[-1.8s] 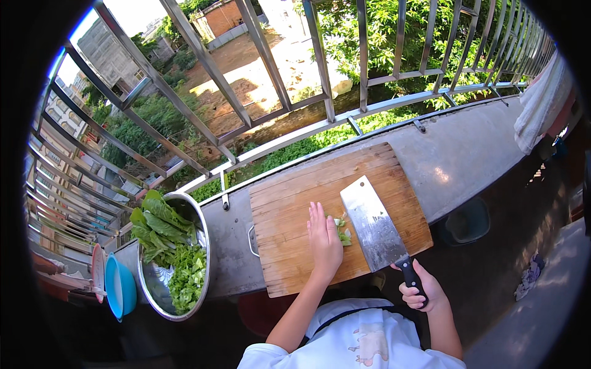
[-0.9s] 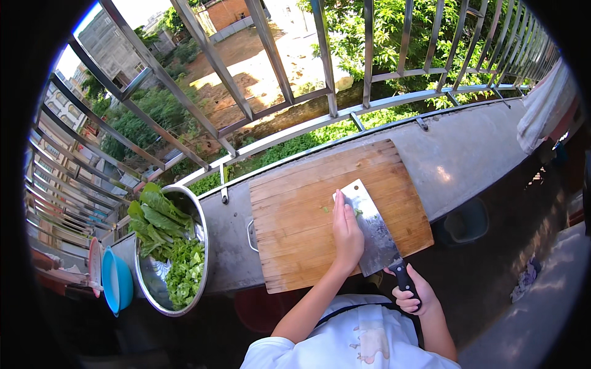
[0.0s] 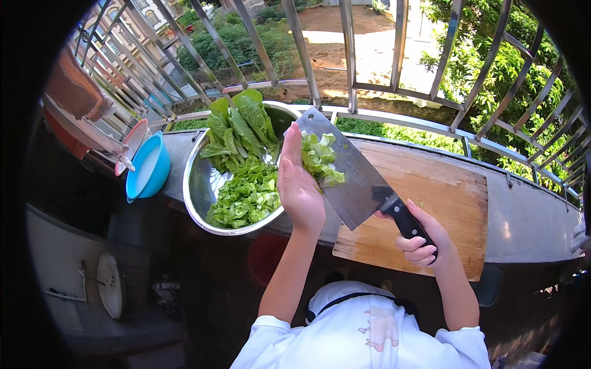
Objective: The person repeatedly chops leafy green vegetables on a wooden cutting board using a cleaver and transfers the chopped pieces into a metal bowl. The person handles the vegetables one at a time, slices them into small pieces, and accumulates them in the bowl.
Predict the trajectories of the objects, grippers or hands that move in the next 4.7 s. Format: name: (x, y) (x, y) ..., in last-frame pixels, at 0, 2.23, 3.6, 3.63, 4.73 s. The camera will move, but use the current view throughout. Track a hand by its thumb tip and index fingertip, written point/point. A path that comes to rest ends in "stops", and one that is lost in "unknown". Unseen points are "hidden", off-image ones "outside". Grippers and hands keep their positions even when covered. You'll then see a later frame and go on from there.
steel cleaver with black handle: (358, 183) (436, 151) (492, 206) (493, 211) (473, 249)
small pile of chopped greens: (319, 159) (274, 201) hidden hidden hidden
bunch of leafy greens: (224, 134) (235, 136) (416, 206) (419, 217) (415, 222)
left hand: (282, 158)/(292, 126) (232, 146)/(247, 141) (422, 206)/(424, 191) (422, 216)/(425, 200) (428, 223)/(432, 217)
right hand: (409, 199)/(375, 211) (481, 191)/(454, 185) (515, 251)/(496, 241) (513, 254)/(495, 245) (479, 285)/(467, 295)

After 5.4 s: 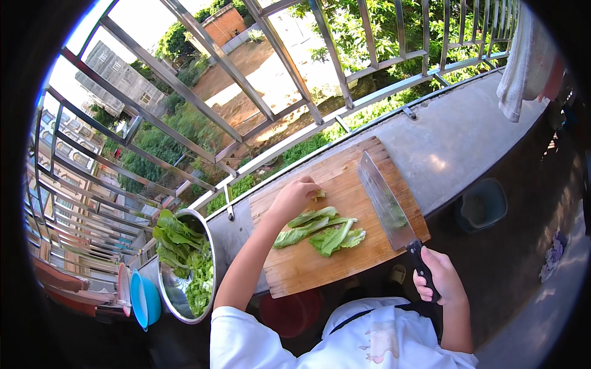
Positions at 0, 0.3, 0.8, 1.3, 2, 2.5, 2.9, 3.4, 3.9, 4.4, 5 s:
steel cleaver with black handle: (393, 214) (395, 215) (384, 225) (377, 222) (374, 218) (378, 212) (365, 222) (358, 219) (363, 209) (363, 229) (342, 193)
bunch of leafy greens: (321, 231) (324, 230) (329, 228) (325, 233) (321, 230) (321, 237) (320, 238) (320, 242) stops
left hand: (315, 196)/(322, 190) (312, 226)/(317, 205) (342, 235)/(333, 200) (352, 241)/(341, 212) (348, 234)/(355, 218) (347, 234)/(351, 212) (351, 235)/(346, 214) (350, 236)/(345, 220) (352, 243)/(344, 219) unknown
right hand: (423, 246)/(419, 263) (426, 248)/(422, 265) (410, 257)/(400, 266) (400, 254)/(389, 251) (402, 247)/(391, 247) (408, 249)/(396, 244) (395, 265)/(388, 254) (382, 253)/(379, 247) (388, 250)/(383, 242) (389, 273)/(384, 264) (364, 220)/(360, 218)

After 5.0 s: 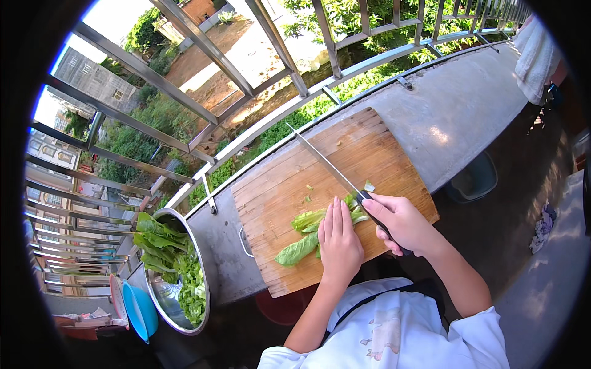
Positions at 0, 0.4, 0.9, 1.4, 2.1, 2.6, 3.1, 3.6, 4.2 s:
steel cleaver with black handle: (340, 175) (363, 210) (360, 218) (342, 183) (367, 213) (365, 228) (354, 219) (333, 193) (356, 225)
left hand: (350, 230)/(342, 203) (341, 231)/(337, 205) (344, 231)/(339, 205) (345, 231)/(339, 207) (336, 220)/(323, 200) (342, 229)/(330, 210) (339, 235)/(333, 211) (349, 238)/(330, 213) (350, 241)/(329, 214)
right hand: (370, 206)/(361, 203) (404, 263)/(393, 251) (394, 262)/(386, 250) (373, 212)/(365, 206) (411, 268)/(399, 253) (406, 283)/(397, 265) (390, 265)/(384, 252) (375, 228)/(367, 218) (404, 277)/(394, 260)

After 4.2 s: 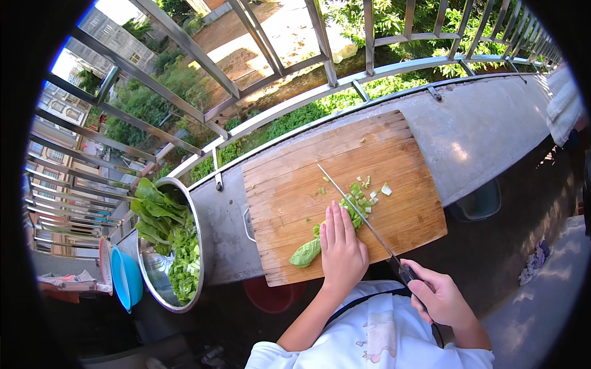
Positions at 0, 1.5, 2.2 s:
steel cleaver with black handle: (369, 226) (366, 238) (333, 186)
right hand: (409, 286)/(400, 267) (405, 291)/(396, 272) (369, 219)/(360, 214)

